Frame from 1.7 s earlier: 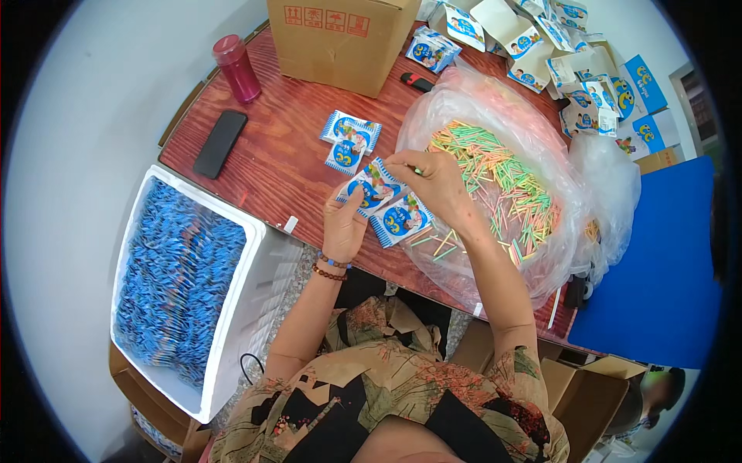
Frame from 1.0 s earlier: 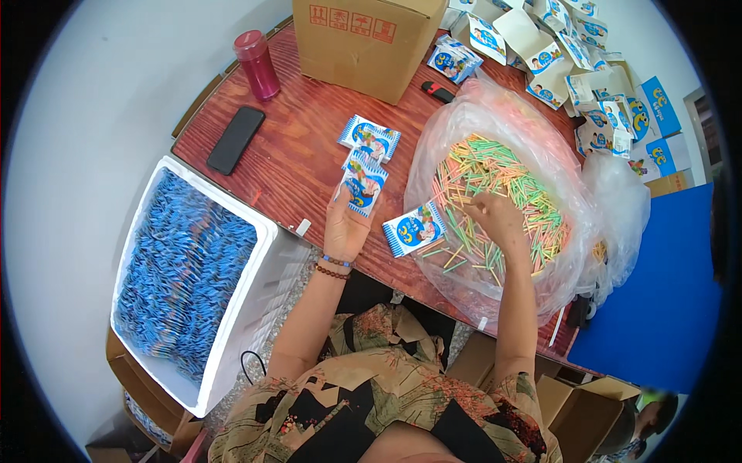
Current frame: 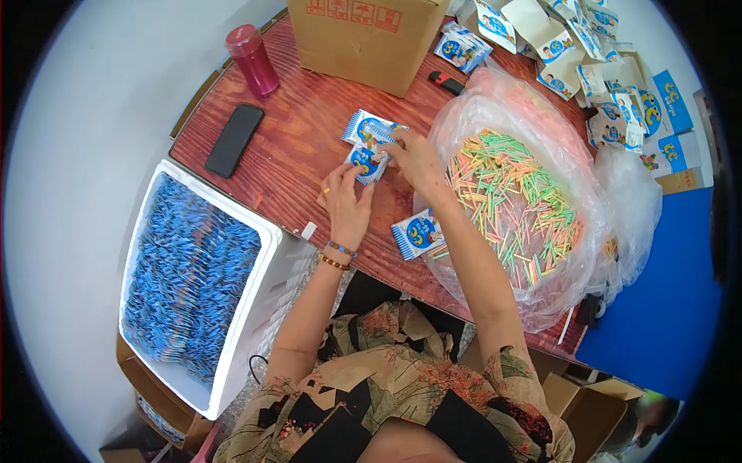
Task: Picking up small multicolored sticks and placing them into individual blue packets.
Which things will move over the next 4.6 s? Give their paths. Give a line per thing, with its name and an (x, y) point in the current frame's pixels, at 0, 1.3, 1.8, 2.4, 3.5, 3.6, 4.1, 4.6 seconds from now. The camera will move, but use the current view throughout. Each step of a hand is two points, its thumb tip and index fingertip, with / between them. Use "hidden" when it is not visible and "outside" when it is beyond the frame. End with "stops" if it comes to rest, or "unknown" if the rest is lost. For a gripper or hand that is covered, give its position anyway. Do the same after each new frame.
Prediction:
blue and white packet: (420, 234) (427, 238) (426, 240) (432, 235) (394, 235) (390, 234) (390, 229) (400, 229)
bunch of multicolored sticks: hidden hidden hidden hidden hidden hidden (460, 154) (483, 187)
left hand: (369, 187)/(360, 170) (413, 224)/(415, 221) (410, 226)/(415, 224) (402, 217)/(414, 224) (371, 220)/(384, 228) (369, 220)/(381, 227) (364, 220)/(378, 224) (376, 218)/(388, 224)
right hand: (390, 144)/(391, 146) (446, 230)/(444, 227) (441, 235)/(438, 236) (447, 259)/(452, 240) (458, 158)/(470, 155) (454, 157)/(467, 152) (451, 159)/(458, 153) (480, 184)/(475, 181)

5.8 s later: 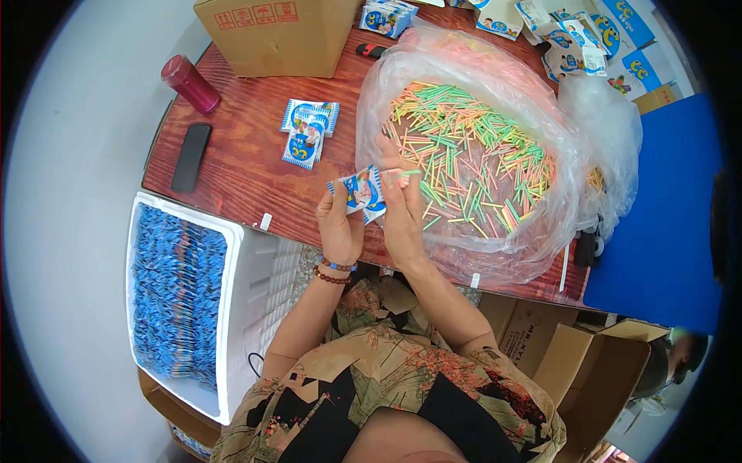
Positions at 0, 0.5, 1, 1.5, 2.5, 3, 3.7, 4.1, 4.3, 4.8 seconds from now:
blue and white packet: (358, 190) (331, 179) (302, 177) (301, 153) stops
blue and white packet: (374, 211) (374, 211) (374, 211) (374, 211) (364, 183) (358, 199) (361, 199) (360, 207) (361, 204) (368, 204)
left hand: (335, 183)/(353, 178) (316, 181)/(330, 165) (271, 196)/(259, 185) (322, 183)/(302, 164) (347, 183)/(341, 179) (347, 191)/(348, 188) (340, 191)/(349, 190) (345, 198)/(353, 197) (336, 195)/(351, 195) (346, 198)/(359, 196)
right hand: (392, 173)/(387, 154) (341, 187)/(346, 168) (317, 165)/(317, 168) (336, 123)/(340, 120) (382, 174)/(388, 169) (374, 189)/(372, 188) (401, 196)/(398, 188) (384, 203)/(385, 205) (396, 200)/(395, 196) (379, 229)/(376, 208)

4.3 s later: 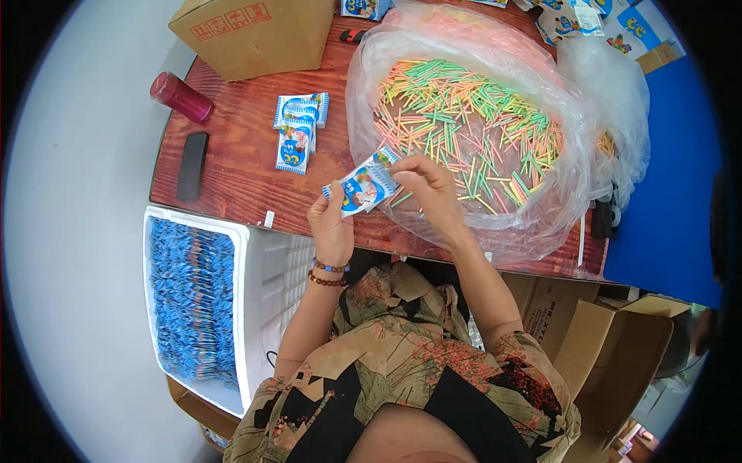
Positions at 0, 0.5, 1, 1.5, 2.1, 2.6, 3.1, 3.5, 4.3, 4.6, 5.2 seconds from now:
blue and white packet: (359, 191) (368, 190) (358, 193) (352, 195) (353, 196) (346, 198) stops
bunch of multicolored sticks: hidden hidden hidden hidden hidden hidden (396, 130) (407, 140) (446, 112) (429, 129) (435, 127)
right hand: (394, 183)/(393, 179) (379, 214)/(374, 194) (422, 172)/(416, 156) (421, 136)/(411, 111) (402, 128)/(404, 122) (385, 129)/(402, 115) (394, 133)/(398, 116) (403, 148)/(416, 129) (430, 121)/(425, 114) (416, 136)/(414, 134) (427, 132)/(428, 126)

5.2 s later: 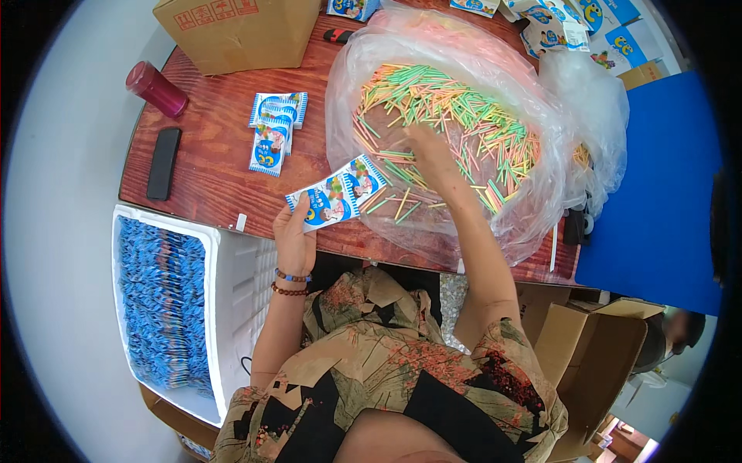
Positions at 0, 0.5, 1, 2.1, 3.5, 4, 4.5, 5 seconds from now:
blue and white packet: (322, 204) (323, 204) (321, 204) (323, 204) (350, 187) stops
bunch of multicolored sticks: (413, 133) (396, 148) (399, 145) (409, 129) (402, 154) (403, 164) (400, 164) (394, 175)
left hand: (301, 197)/(310, 194) (302, 197)/(311, 194) (301, 197)/(311, 193) (301, 196)/(310, 193) (327, 178)/(345, 174) (327, 176)/(348, 176) stops
right hand: (405, 138)/(405, 132) (400, 159)/(398, 144) (404, 151)/(406, 144) (397, 138)/(392, 133) (416, 148)/(409, 140) (419, 156)/(413, 153) (418, 156)/(411, 151) (403, 171)/(398, 167)

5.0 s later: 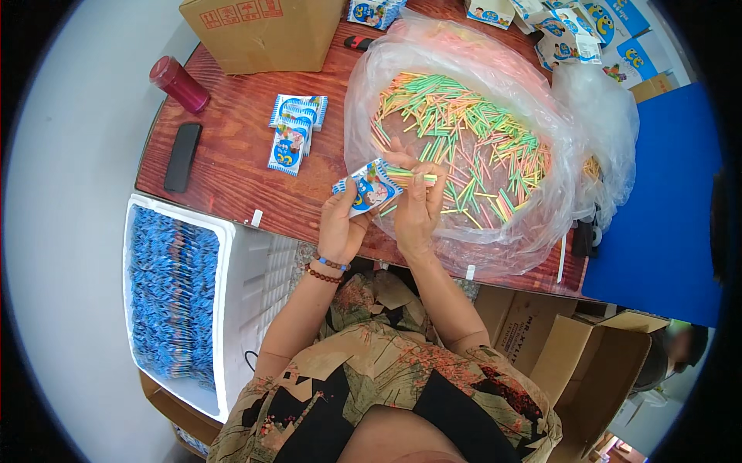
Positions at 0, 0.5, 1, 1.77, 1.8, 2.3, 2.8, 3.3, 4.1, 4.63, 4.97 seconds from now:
blue and white packet: (369, 188) (353, 174) (306, 169) (287, 157) stops
blue and white packet: (387, 206) (387, 206) (387, 206) (387, 206) (387, 206) (373, 188) (354, 176) (349, 191) (360, 193) (331, 203) (323, 206)
left hand: (347, 179)/(370, 179) (335, 173)/(354, 163) (283, 179)/(294, 159) (283, 162)/(266, 148) (285, 164)/(266, 149) (357, 190)/(339, 178) (345, 170)/(338, 165) (341, 185)/(344, 180) (337, 187)/(351, 189) (320, 193)/(332, 195) (314, 195)/(326, 195)
right hand: (419, 174)/(414, 171) (373, 174)/(381, 139) (332, 176)/(333, 167) (302, 144)/(311, 152) (304, 143)/(313, 151) (379, 175)/(381, 157) (374, 160)/(377, 156) (374, 184)/(373, 186) (376, 218)/(373, 200) (462, 165)/(464, 160) (456, 152)/(436, 126)

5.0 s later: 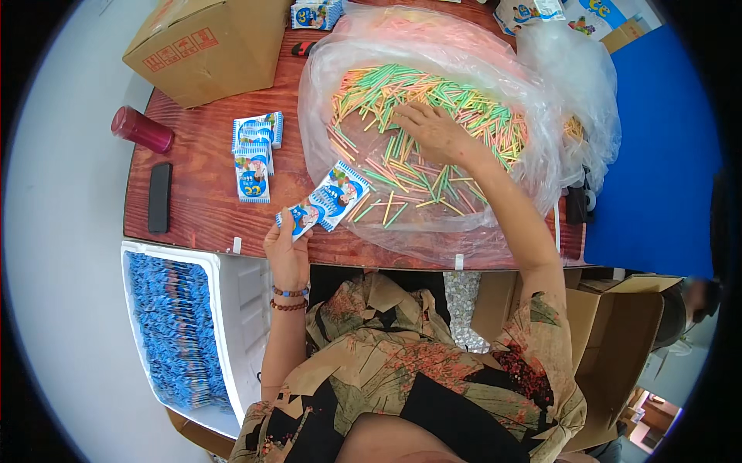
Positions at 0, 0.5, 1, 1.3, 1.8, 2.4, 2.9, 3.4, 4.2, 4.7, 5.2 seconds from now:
blue and white packet: (301, 219) (301, 217) (301, 219) (302, 217) (306, 214) (311, 209) (330, 188) (342, 182) (348, 184) (356, 172) (345, 167)
bunch of multicolored sticks: hidden hidden (391, 105) (412, 110) (405, 127) (417, 127) (387, 153) (392, 159) (392, 158) (381, 147) hidden
right hand: (425, 139)/(398, 116) (405, 133)/(383, 118) (398, 130)/(387, 118) (407, 117)/(404, 107) (401, 127)/(397, 124) (416, 118)/(409, 114) (405, 136)/(393, 125) (405, 143)/(397, 138) (404, 144)/(394, 138) (397, 142)/(384, 111) (380, 133)/(358, 100)

